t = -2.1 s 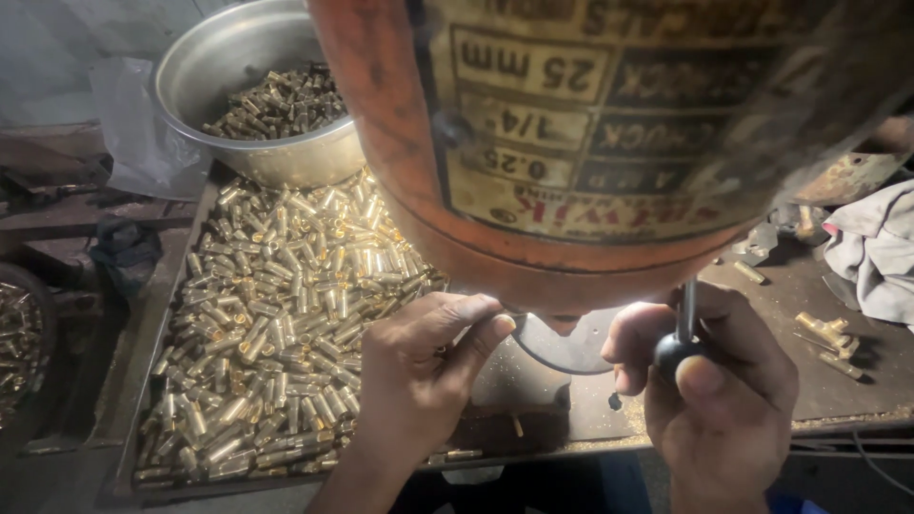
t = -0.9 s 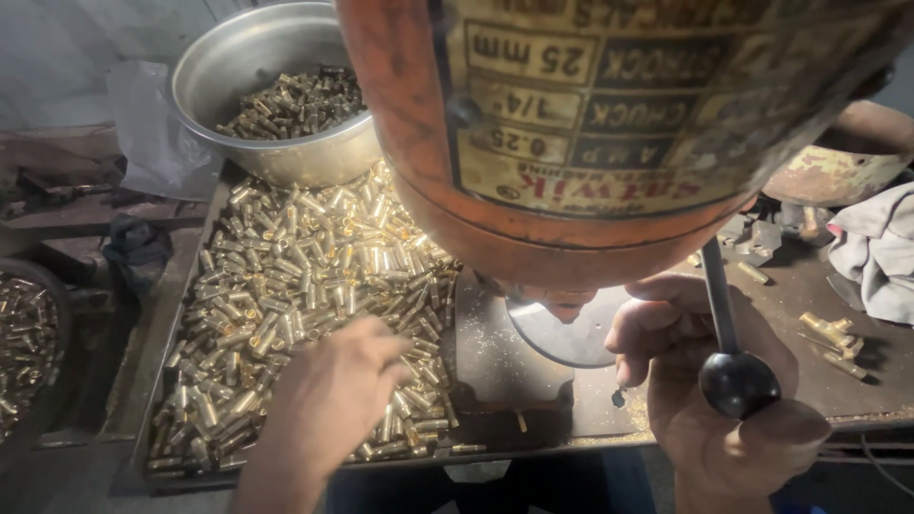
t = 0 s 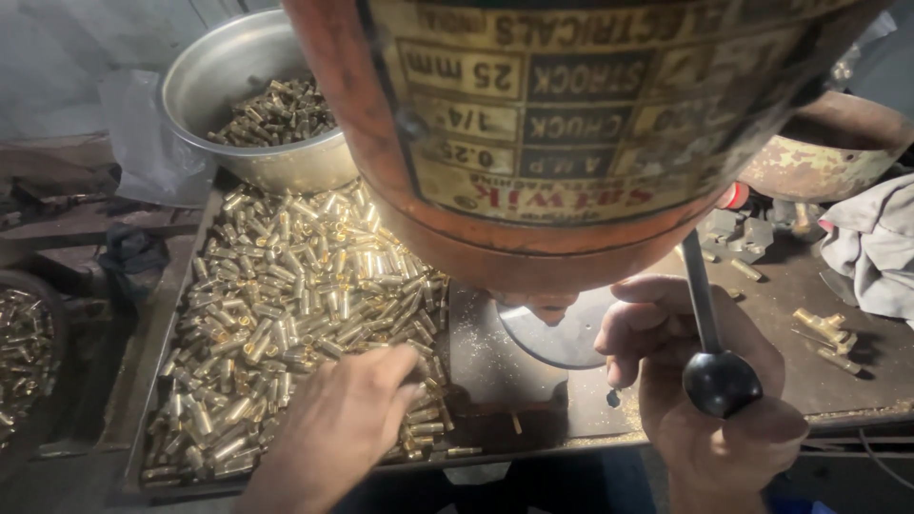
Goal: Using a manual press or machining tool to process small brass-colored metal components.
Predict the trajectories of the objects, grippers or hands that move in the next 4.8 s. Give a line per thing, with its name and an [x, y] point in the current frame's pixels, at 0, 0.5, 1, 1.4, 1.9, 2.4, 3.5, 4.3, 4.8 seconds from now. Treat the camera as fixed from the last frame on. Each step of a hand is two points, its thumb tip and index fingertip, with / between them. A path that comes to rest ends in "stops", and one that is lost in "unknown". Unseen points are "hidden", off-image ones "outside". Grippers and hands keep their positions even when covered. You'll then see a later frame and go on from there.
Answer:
press feed lever with black ball knob: [721, 383] [732, 384] [728, 387] [728, 386] [724, 384] [688, 366] [732, 385] [724, 385] [732, 392]
small brass sleeve: hidden [478, 324] [458, 311] [462, 325] [498, 310] [507, 311] hidden hidden hidden
left hand: [419, 389]/[405, 374] [474, 341]/[466, 329] [440, 320]/[454, 292] [458, 331]/[445, 320] [489, 325]/[484, 299] [501, 325]/[490, 304] [370, 305]/[376, 305] [428, 376]/[423, 349] [493, 328]/[485, 306]
right hand: [813, 432]/[636, 296] [824, 433]/[639, 290] [826, 433]/[639, 296] [822, 429]/[636, 294] [820, 428]/[634, 295] [718, 377]/[643, 303] [827, 433]/[638, 291] stops

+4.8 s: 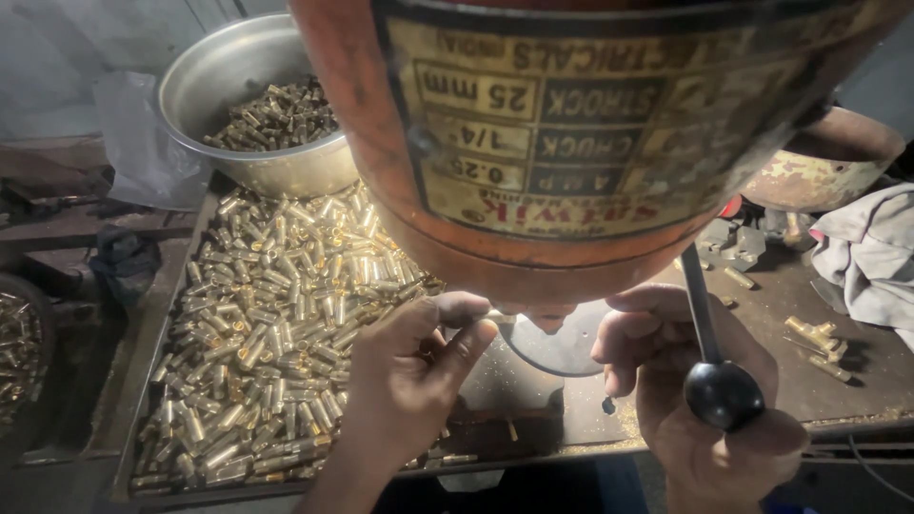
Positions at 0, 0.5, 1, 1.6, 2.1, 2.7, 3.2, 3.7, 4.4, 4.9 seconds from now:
press feed lever with black ball knob: [723, 394] [684, 374] [653, 340] [734, 377] [722, 394] [724, 388] [711, 387] [673, 343] [716, 384] [718, 370]
small brass sleeve: hidden hidden hidden hidden hidden [477, 315] [502, 321] hidden hidden hidden
left hand: [487, 332]/[480, 309] [495, 323]/[480, 317] [492, 323]/[480, 307] [431, 377]/[428, 363] [445, 438]/[433, 409] [469, 328]/[465, 308] [510, 320]/[500, 308] [512, 321]/[515, 303] [369, 185]/[376, 187] [362, 178]/[365, 167]
right hand: [809, 437]/[629, 303] [733, 394]/[634, 314] [677, 361]/[642, 296] [779, 362]/[660, 279] [854, 424]/[617, 339] [799, 382]/[622, 330] [788, 386]/[643, 314] [671, 334]/[637, 273] [687, 345]/[645, 320] [673, 321]/[654, 309]

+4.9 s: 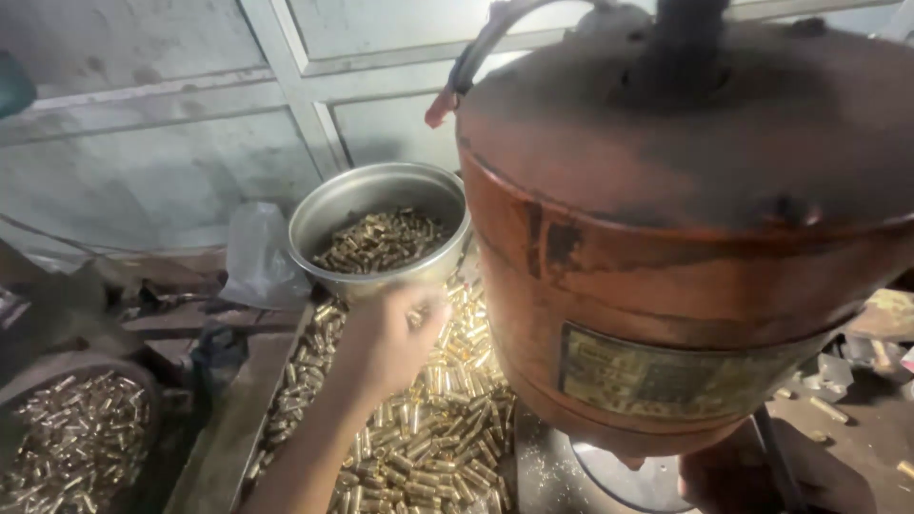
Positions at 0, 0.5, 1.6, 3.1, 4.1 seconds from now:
press feed lever with black ball knob: [793, 503] outside outside outside outside
left hand: [439, 299]/[441, 288] [431, 354]/[441, 344] [565, 441]/[560, 432] [441, 430]/[446, 435] [466, 480]/[477, 471]
right hand: [736, 444]/[715, 428] outside/[773, 496] outside/[816, 504] outside/[783, 467] outside/[740, 489]

